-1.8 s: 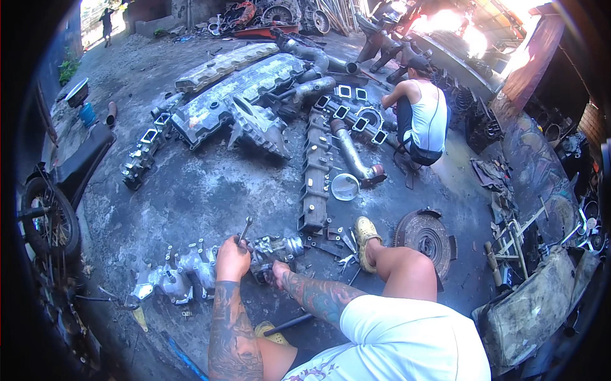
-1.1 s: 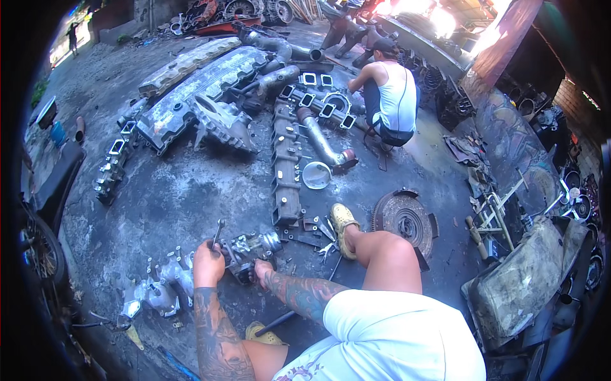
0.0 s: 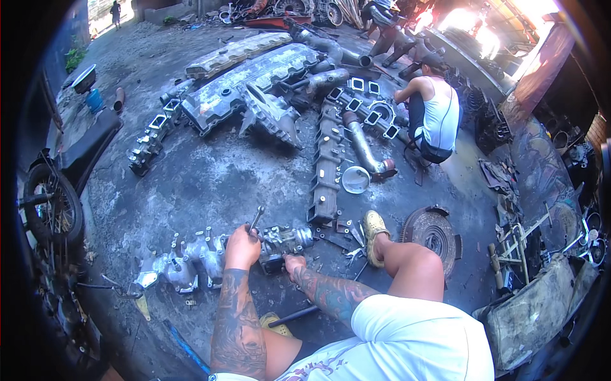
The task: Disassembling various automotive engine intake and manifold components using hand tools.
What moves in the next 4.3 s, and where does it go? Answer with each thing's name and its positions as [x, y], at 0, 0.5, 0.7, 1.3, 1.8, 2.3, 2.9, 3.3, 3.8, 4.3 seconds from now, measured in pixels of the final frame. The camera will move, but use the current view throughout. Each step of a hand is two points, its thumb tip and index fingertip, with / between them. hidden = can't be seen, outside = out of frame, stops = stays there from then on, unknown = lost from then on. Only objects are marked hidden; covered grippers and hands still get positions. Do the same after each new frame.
right hand: [282, 249]/[279, 256] [280, 250]/[277, 256] [283, 252]/[284, 255] [279, 250]/[277, 256] [284, 250]/[283, 254] [284, 250]/[283, 255] [291, 243]/[286, 246] [294, 246]/[293, 252] [298, 244]/[294, 255] [291, 250]/[294, 253]

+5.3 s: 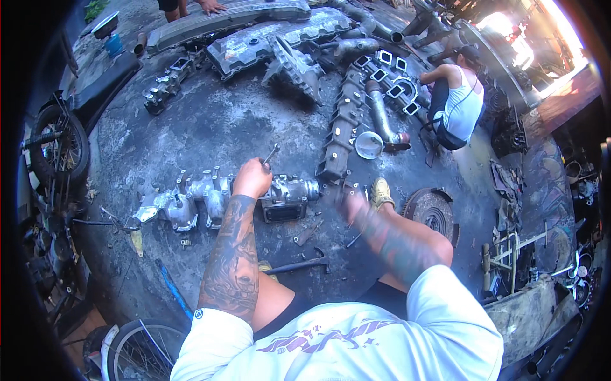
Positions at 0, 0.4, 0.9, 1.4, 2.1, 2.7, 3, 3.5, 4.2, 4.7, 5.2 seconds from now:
silver aluminium intake manifold: [223, 196] [223, 196] [223, 196] [240, 195] [229, 200] [228, 209] [228, 209] [236, 209] [229, 210] [222, 203] [223, 201]
steel combination wrench: [270, 155] [279, 160] [244, 186] [253, 172] hidden hidden hidden hidden hidden hidden [132, 260]
black claw hammer: [301, 265] [301, 265] [294, 266] [293, 259] [335, 236] [322, 235] [304, 227] [329, 235] [320, 210] [321, 229] [340, 249]
left hand: [267, 167]/[265, 169] [277, 173]/[272, 171] [244, 200]/[240, 196] [255, 172]/[251, 173] [262, 196]/[258, 198] [270, 225]/[269, 226] [268, 229]/[266, 230] [267, 228]/[264, 228] [268, 232]/[265, 233] [241, 233]/[237, 231] [143, 279]/[145, 276]
right hand: [337, 187]/[330, 186] [331, 152]/[323, 147] [300, 258]/[292, 264] [296, 255]/[289, 258] [328, 219]/[323, 224] [314, 223]/[309, 223] [297, 217]/[294, 211] [325, 237]/[325, 224] [310, 209]/[308, 197] [314, 223]/[312, 215] [338, 247]/[336, 252]

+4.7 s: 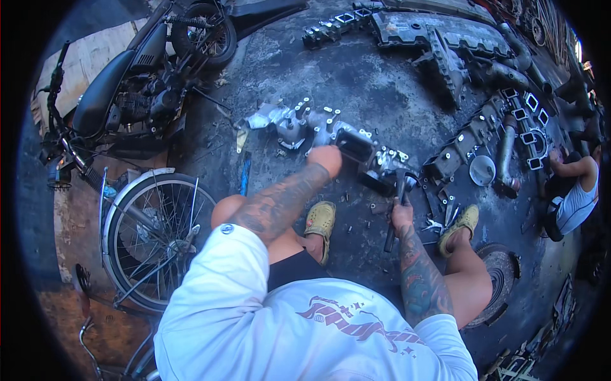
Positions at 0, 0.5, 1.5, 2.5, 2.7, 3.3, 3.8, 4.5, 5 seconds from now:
steel combination wrench: hidden [228, 128] hidden [224, 168] [221, 165] [220, 168] [227, 109] [253, 165] [245, 179]
black claw hammer: [398, 202] [404, 236] [503, 288] [569, 315] [555, 298] [546, 275] [536, 276] [524, 340] [460, 193]
left hand: [332, 160]/[330, 159] [227, 147]/[230, 146] [242, 99]/[237, 97] [228, 163]/[230, 165] [226, 162]/[227, 164] [223, 164]/[221, 165] [233, 109]/[230, 109] [265, 166]/[252, 170] [264, 179]/[256, 187]
right hand: [397, 196]/[400, 190] [402, 238]/[397, 241] [507, 280]/[501, 286] [575, 309]/[573, 306] [558, 297]/[558, 291] [537, 275]/[543, 264] [523, 287]/[541, 266] [513, 346]/[515, 343] [453, 199]/[458, 186]

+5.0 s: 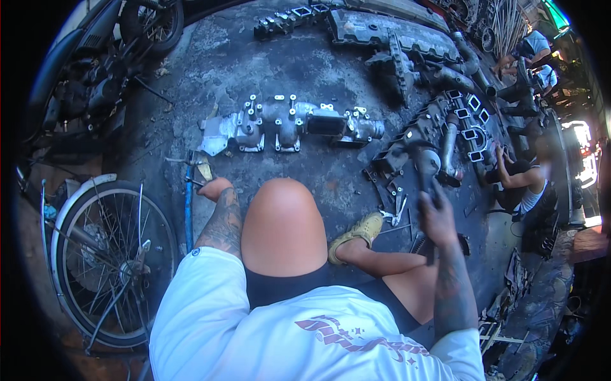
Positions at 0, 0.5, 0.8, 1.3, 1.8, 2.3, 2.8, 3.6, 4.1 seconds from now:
steel combination wrench: [194, 182] [200, 210] [200, 212] [208, 218] [198, 211] [199, 211] [188, 196] [180, 114] [150, 84]
black claw hammer: [428, 189] [342, 151] [345, 154] [354, 206] [409, 219] [492, 263] [498, 263] [414, 140] [273, 94]
left hand: [215, 180]/[205, 190] [211, 203]/[213, 211] [212, 209]/[210, 214] [218, 215]/[226, 215] [212, 202]/[215, 201] [211, 212]/[215, 212] [197, 196]/[206, 203] [183, 122]/[191, 139] [163, 90]/[169, 98]
right hand: [423, 194]/[425, 182] [340, 154]/[346, 139] [343, 159]/[350, 142] [349, 214]/[353, 200] [405, 227]/[410, 215] [486, 265]/[484, 267] [493, 264]/[490, 268] [406, 156]/[409, 135] [268, 108]/[279, 98]

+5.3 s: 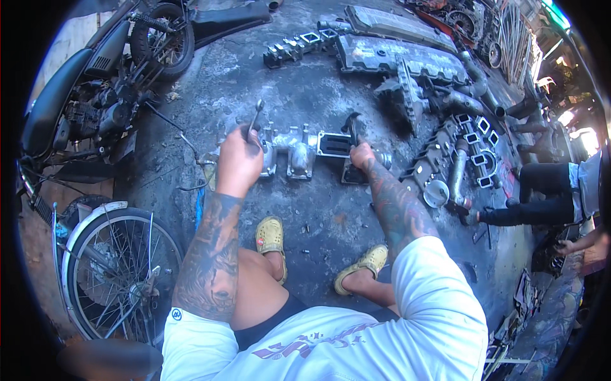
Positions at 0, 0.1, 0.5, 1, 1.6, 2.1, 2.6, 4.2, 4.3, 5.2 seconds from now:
silver aluminium intake manifold: [305, 152] [305, 152] [305, 159] [307, 174] [304, 150] stops
steel combination wrench: [255, 117] [253, 118] [249, 120] [232, 153] [161, 166] [202, 194] hidden [274, 222] [275, 225] [380, 225]
black claw hammer: [357, 141] [352, 140] [352, 157] [353, 195] [371, 247] [397, 239] hidden [325, 232] [321, 228] [329, 230]
left hand: [252, 131]/[252, 131] [249, 131]/[250, 130] [246, 133]/[246, 130] [231, 168]/[234, 164] [167, 165]/[176, 166] [203, 201]/[207, 206] [424, 235]/[425, 221] [258, 221]/[268, 216] [259, 224]/[269, 218] [186, 142]/[199, 144]
right hand: [353, 147]/[358, 140] [346, 152]/[348, 145] [350, 175]/[352, 176] [356, 228]/[364, 200] [372, 259]/[373, 259] [398, 250]/[397, 261] [419, 260]/[415, 263] [312, 250]/[324, 226] [304, 245]/[316, 221] [386, 240]/[383, 242]

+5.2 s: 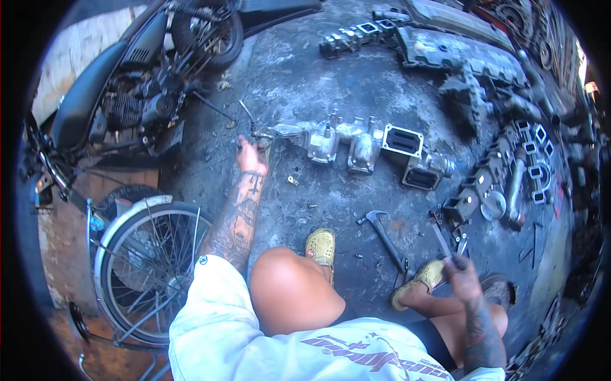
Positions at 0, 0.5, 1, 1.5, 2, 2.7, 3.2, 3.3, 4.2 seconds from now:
silver aluminium intake manifold: [368, 145] [381, 175] [375, 167] [383, 163] [376, 172] stops
steel combination wrench: [442, 242] [475, 250] [494, 265] [431, 273] [303, 217] [307, 213] [302, 202] stops
left hand: [240, 136]/[253, 139] [310, 152]/[316, 168] [302, 113]/[309, 128] [303, 107]/[312, 123] [311, 125]/[315, 144] [312, 127]/[312, 145] [306, 123]/[305, 132] [306, 135]/[301, 135] [284, 192]/[281, 173]
right hand: [446, 259]/[442, 260] [475, 274]/[466, 270] [489, 287]/[479, 281] [432, 298]/[419, 296] [309, 232]/[305, 236] [317, 223]/[318, 227] [316, 209]/[316, 212] [318, 205]/[320, 208] [322, 209]/[326, 205]

